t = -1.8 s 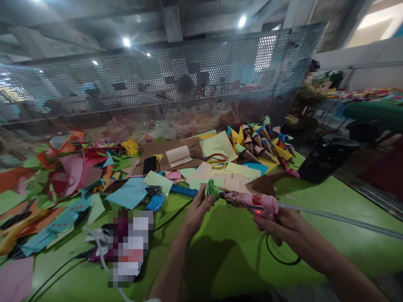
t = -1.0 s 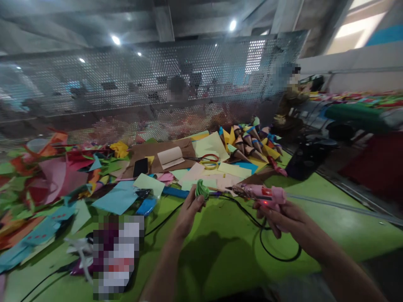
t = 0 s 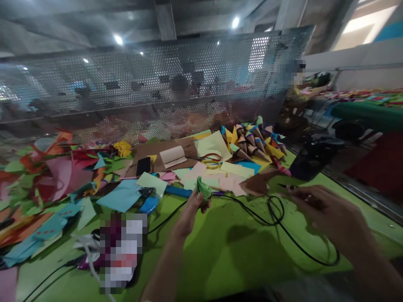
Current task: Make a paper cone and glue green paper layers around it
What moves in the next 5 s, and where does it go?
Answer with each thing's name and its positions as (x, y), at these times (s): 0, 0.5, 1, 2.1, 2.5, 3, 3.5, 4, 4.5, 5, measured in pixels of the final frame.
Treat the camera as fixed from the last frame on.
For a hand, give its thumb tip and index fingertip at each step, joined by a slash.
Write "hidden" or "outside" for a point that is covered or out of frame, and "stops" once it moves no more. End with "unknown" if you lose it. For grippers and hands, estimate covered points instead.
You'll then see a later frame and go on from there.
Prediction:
left hand: (202, 192)/(209, 197) (203, 193)/(210, 199) (206, 194)/(212, 195) (207, 195)/(213, 196) (203, 193)/(210, 199) (204, 193)/(210, 201) (208, 195)/(214, 196) (207, 194)/(214, 200) (204, 194)/(212, 200) (216, 203)/(213, 189)
right hand: (292, 198)/(291, 197) (218, 200)/(211, 202) (219, 201)/(211, 201) (220, 200)/(216, 203) (221, 201)/(216, 202) (223, 200)/(218, 201) (219, 199)/(216, 201) (221, 199)/(217, 203) (228, 201)/(221, 200) (230, 198)/(224, 191)

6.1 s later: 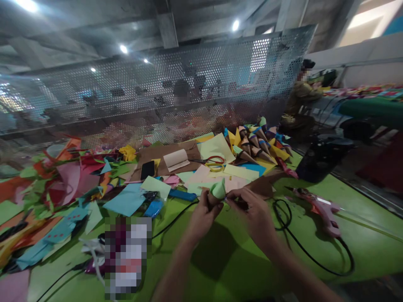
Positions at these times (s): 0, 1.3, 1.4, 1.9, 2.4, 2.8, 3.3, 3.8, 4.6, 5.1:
paper cone with green layered top: (217, 192) (208, 193) (208, 193) (209, 195) (209, 196) (210, 194) (219, 196) (221, 198) stops
left hand: (221, 204)/(213, 191) (201, 192)/(215, 200) (201, 192)/(215, 200) (205, 200)/(216, 202) (214, 201)/(213, 202) (215, 199)/(211, 190) (216, 201)/(218, 193) (224, 208)/(225, 196) (221, 208)/(225, 201) (225, 204)/(222, 199)
right hand: (229, 199)/(229, 200) (231, 211)/(224, 205) (231, 211)/(223, 205) (226, 217)/(217, 206) (226, 218)/(215, 206) (227, 217)/(216, 206) (228, 204)/(227, 208) (228, 205)/(230, 210) stops

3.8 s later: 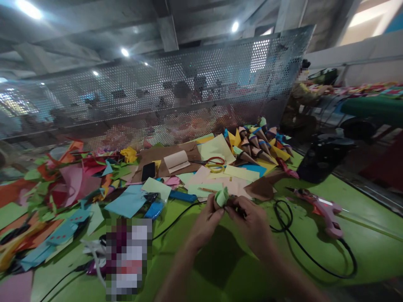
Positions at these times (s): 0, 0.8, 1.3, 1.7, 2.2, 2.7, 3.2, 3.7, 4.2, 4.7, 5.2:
paper cone with green layered top: (221, 199) (222, 199) (221, 199) (217, 202) (214, 203) (212, 202) (210, 200) (208, 201) (208, 201) (205, 198) (203, 196)
pink hot glue gun: (322, 206) (322, 206) (322, 206) (322, 206) (322, 206) (322, 206) (322, 206) (322, 206) (325, 208) (329, 197) (262, 201)
left hand: (224, 210)/(225, 197) (221, 210)/(225, 202) (225, 206)/(222, 200) (225, 205)/(221, 204) (226, 204)/(218, 201) (222, 202)/(217, 199) (218, 200)/(215, 193) (215, 200)/(214, 195) (212, 201)/(212, 198) (209, 200)/(210, 198) (208, 196)/(207, 197)
right hand: (228, 207)/(230, 211) (230, 207)/(229, 212) (229, 209)/(227, 212) (227, 210)/(227, 216) (226, 211)/(226, 220) (227, 212)/(223, 214) (226, 215)/(219, 214) (244, 213)/(239, 206) (320, 213)/(334, 210) (319, 214)/(324, 199) (264, 213)/(262, 214)

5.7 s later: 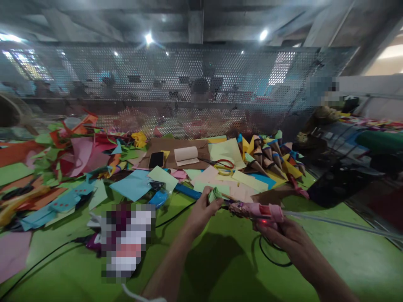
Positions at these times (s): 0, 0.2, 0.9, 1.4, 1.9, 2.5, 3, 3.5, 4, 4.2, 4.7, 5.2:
pink hot glue gun: (259, 212) (255, 213) (257, 214) (257, 214) (258, 215) (258, 216) (270, 214) (347, 216) (339, 234) stops
right hand: (256, 223)/(250, 220) (252, 223)/(248, 222) (255, 225)/(251, 221) (255, 224)/(256, 227) (255, 225)/(253, 224) (256, 225)/(255, 230) (266, 225)/(262, 226) (337, 223)/(335, 232) (343, 237)/(349, 242) (300, 222)/(296, 220) (231, 208)/(224, 211) (231, 212)/(224, 215)

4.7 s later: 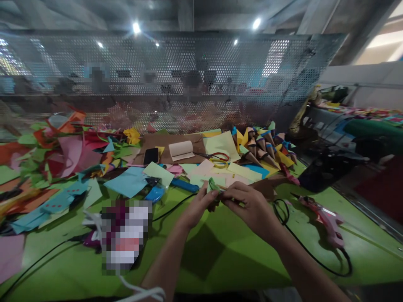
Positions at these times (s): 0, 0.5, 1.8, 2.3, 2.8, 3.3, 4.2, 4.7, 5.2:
left hand: (218, 190)/(216, 190) (217, 189)/(216, 193) (217, 189)/(216, 199) (216, 188)/(217, 199) (212, 186)/(219, 201) (212, 185)/(218, 202) (215, 188)/(218, 199) stops
right hand: (226, 198)/(219, 201) (225, 201)/(219, 205) (227, 204)/(222, 206) (228, 203)/(224, 206) (230, 201)/(226, 203) (228, 205)/(221, 205) (225, 205)/(219, 208) (224, 205)/(222, 210) (228, 203)/(223, 204)

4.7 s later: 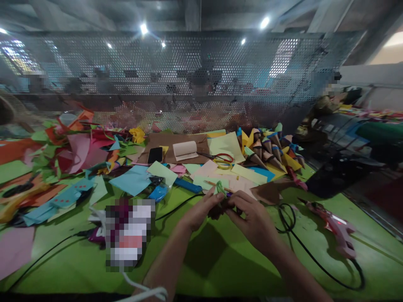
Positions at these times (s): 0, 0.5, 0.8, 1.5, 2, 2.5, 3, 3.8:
left hand: (224, 194)/(222, 199) (223, 193)/(222, 198) (224, 195)/(223, 196) (226, 197)/(227, 198) (226, 196)/(226, 198) (235, 215)/(228, 190) (228, 204)/(223, 192) (215, 205)/(221, 195)
right hand: (228, 207)/(225, 212) (232, 206)/(227, 207) (228, 208)/(225, 211) (228, 210)/(225, 213) (226, 215)/(222, 207) (250, 200)/(244, 204) (250, 207)/(247, 205) (255, 196)/(249, 188)

